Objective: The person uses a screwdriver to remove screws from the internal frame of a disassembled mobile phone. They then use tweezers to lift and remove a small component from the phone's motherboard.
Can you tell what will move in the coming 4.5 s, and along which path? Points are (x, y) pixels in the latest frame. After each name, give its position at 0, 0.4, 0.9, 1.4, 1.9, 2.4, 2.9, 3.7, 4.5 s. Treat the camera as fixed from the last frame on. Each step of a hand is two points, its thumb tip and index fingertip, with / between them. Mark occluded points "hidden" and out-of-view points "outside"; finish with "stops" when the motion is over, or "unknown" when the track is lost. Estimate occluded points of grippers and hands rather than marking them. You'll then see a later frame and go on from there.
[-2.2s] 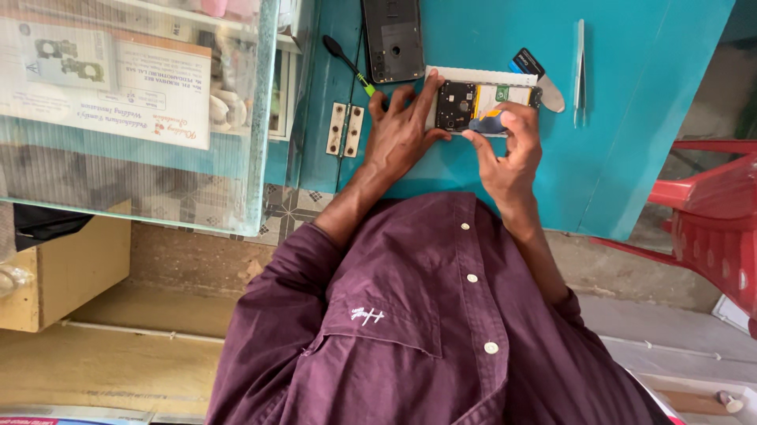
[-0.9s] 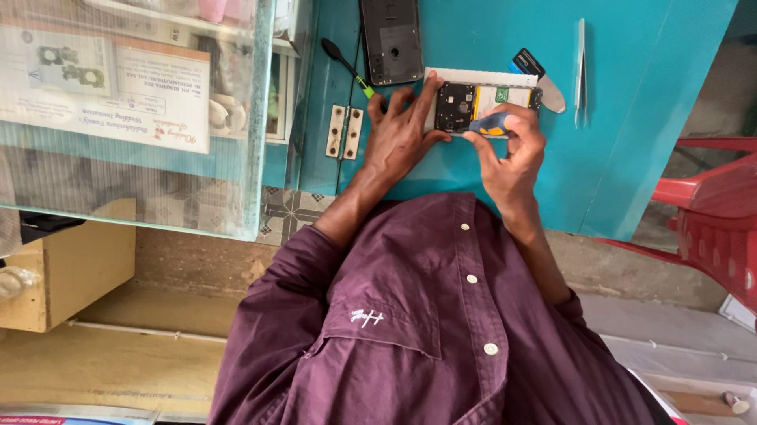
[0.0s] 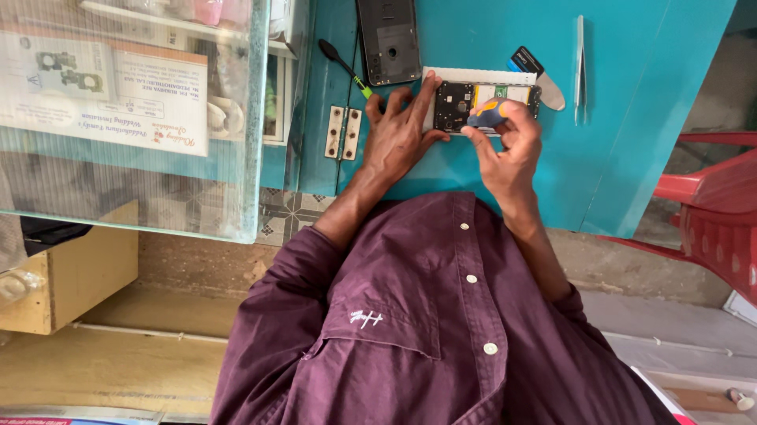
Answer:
blue and orange screwdriver: (484, 117) (526, 118) (518, 124) (549, 135) (562, 128) (517, 107) (519, 107) (573, 145) (538, 171)
right hand: (463, 128)/(501, 100) (501, 130)/(567, 108) (486, 140)/(545, 114) (515, 151)/(571, 105) (525, 147)/(584, 107) (489, 123)/(540, 102) (493, 124)/(546, 97) (541, 165)/(586, 123) (492, 145)/(508, 82)

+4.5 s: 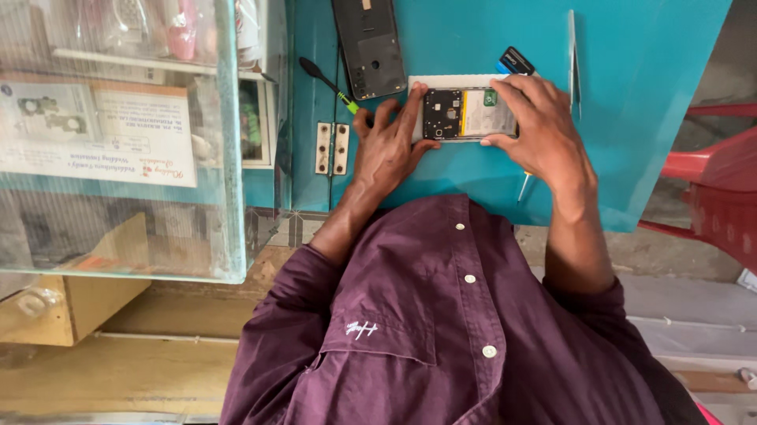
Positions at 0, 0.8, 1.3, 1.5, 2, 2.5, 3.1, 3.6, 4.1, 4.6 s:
opened phone with exposed battery: (475, 113) (489, 109) (486, 105) (486, 104) (488, 103) (490, 101) (493, 100) (497, 102) (505, 100) (510, 101)
white printed card: (464, 81) (464, 124) (462, 116) (462, 115) (463, 113) (460, 111) (463, 113) stops
black motherboard cover: (442, 113) (455, 104) hidden hidden hidden hidden hidden hidden hidden hidden
left hand: (438, 147)/(416, 85) (437, 145)/(411, 84) (437, 146)/(412, 84) (437, 145)/(412, 84) (437, 145)/(412, 84) (436, 148)/(413, 89) (440, 121)/(438, 98) (433, 117)/(432, 111) (444, 111)/(439, 103) (445, 98)/(439, 95)
right hand: (483, 147)/(493, 82) (502, 123)/(512, 92) (507, 113)/(505, 101) (508, 114)/(504, 100) (511, 113)/(507, 101) (507, 114)/(512, 97) (515, 112)/(515, 97) (518, 114)/(517, 99) (530, 116)/(528, 97) (527, 118)/(539, 103)

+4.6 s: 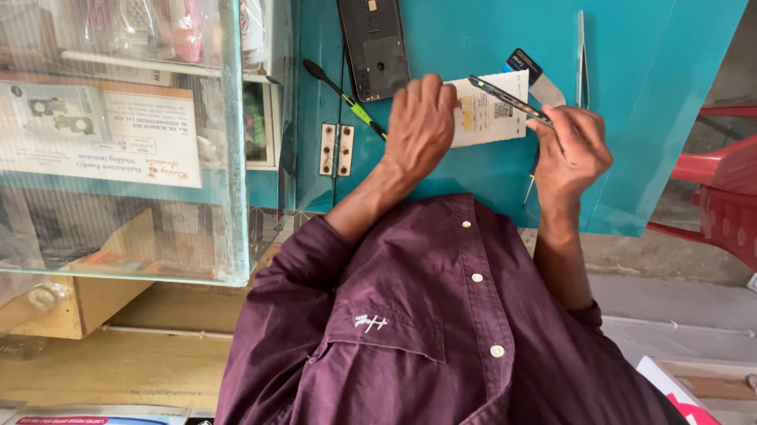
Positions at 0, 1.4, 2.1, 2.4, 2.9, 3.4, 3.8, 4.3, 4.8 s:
opened phone with exposed battery: (517, 103) (540, 106) (538, 109) (540, 108) (542, 109) (549, 124) (537, 100) (539, 98) (544, 99)
white printed card: (472, 111) (482, 109) stops
left hand: (450, 98)/(444, 95) (448, 97)/(452, 85) (450, 113)/(460, 101) (460, 105)/(459, 102) (457, 114)/(460, 109) (471, 108)/(467, 103) (359, 30)/(349, 30) (345, 13)/(342, 4) (451, 101)/(459, 91)
right hand: (534, 120)/(547, 105) (555, 128)/(572, 114) (562, 130)/(570, 113) (558, 130)/(574, 114) (562, 129)/(576, 118) (562, 142)/(572, 135) (561, 121)/(566, 113) (558, 118)/(572, 109) (563, 126)/(581, 110)

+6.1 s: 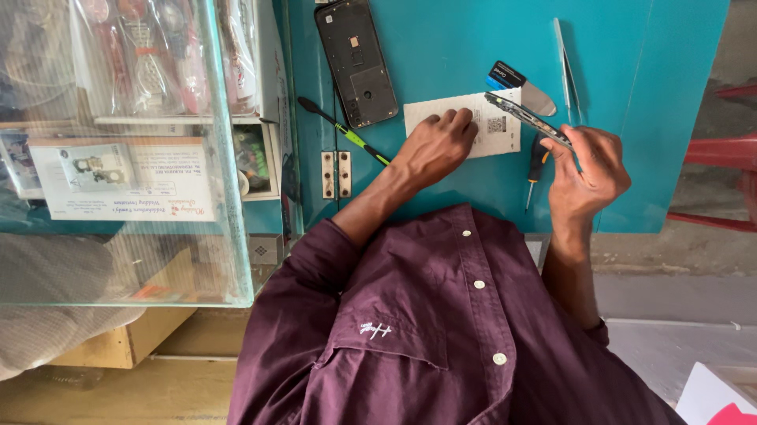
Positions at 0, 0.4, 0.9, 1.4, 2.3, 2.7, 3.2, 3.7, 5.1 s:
opened phone with exposed battery: (532, 120) (535, 117) (537, 117) (536, 122) (536, 121) (523, 127) (502, 130) (474, 141) (474, 133)
white printed card: (473, 120) (462, 128) (462, 128) (468, 126) (469, 117) (448, 106) stops
black motherboard cover: hidden hidden hidden hidden hidden hidden (475, 117) (455, 117) (440, 136)
left hand: (461, 138)/(461, 134) (409, 83)/(410, 82) (377, 74)/(380, 69) (454, 147)/(452, 143) (473, 146)/(469, 136) (395, 94)/(405, 85) (398, 95)/(397, 86) (420, 127)/(453, 127) (432, 171)/(429, 113)
right hand: (546, 136)/(566, 126) (547, 134)/(570, 125) (550, 135)/(572, 125) (553, 140)/(572, 128) (553, 141)/(570, 128) (554, 144)/(554, 126) (513, 145)/(529, 114) (484, 156)/(498, 123) (519, 171)/(559, 137)

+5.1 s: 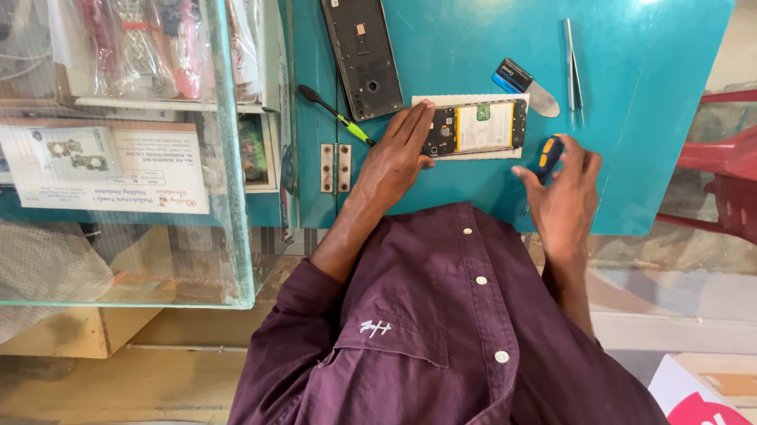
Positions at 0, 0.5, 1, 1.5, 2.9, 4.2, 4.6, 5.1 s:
blue and orange screwdriver: (546, 161) (553, 127) (470, 110) (459, 111) (475, 138) (549, 123) (540, 137) (539, 138)
right hand: (518, 169)/(561, 136) (531, 135)/(596, 101) (470, 110)/(524, 88) (464, 110)/(504, 92) (471, 138)/(516, 117) (513, 140)/(579, 91) (522, 147)/(558, 111) (465, 140)/(453, 140)

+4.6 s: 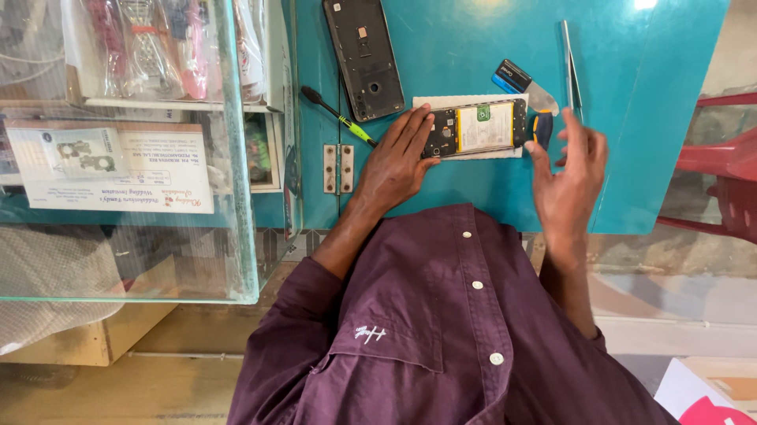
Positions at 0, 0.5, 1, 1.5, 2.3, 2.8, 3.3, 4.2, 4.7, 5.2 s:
opened phone with exposed battery: (475, 129) (475, 126) (476, 126) (476, 126) (475, 128) (472, 126) (464, 129) (466, 134) (456, 133) (480, 127)
black motherboard cover: (442, 132) (441, 133) (441, 135) (439, 136) (436, 136) (437, 133) (373, 57) (362, 52) stops
left hand: (438, 162)/(429, 114) (436, 162)/(427, 113) (437, 164)/(428, 113) (436, 166)/(429, 111) (434, 168)/(426, 110) (433, 172)/(412, 109) (421, 161)/(368, 119) (436, 168)/(431, 139) (432, 164)/(433, 137) (431, 162)/(431, 137)
right hand: (523, 148)/(557, 113) (467, 142)/(454, 143) (468, 141)/(458, 147) (455, 148)/(453, 151) (451, 156)/(450, 161) (455, 150)/(453, 153) (395, 55)/(400, 65) (458, 135)/(459, 119) (453, 128)/(457, 125) (447, 128)/(454, 126)

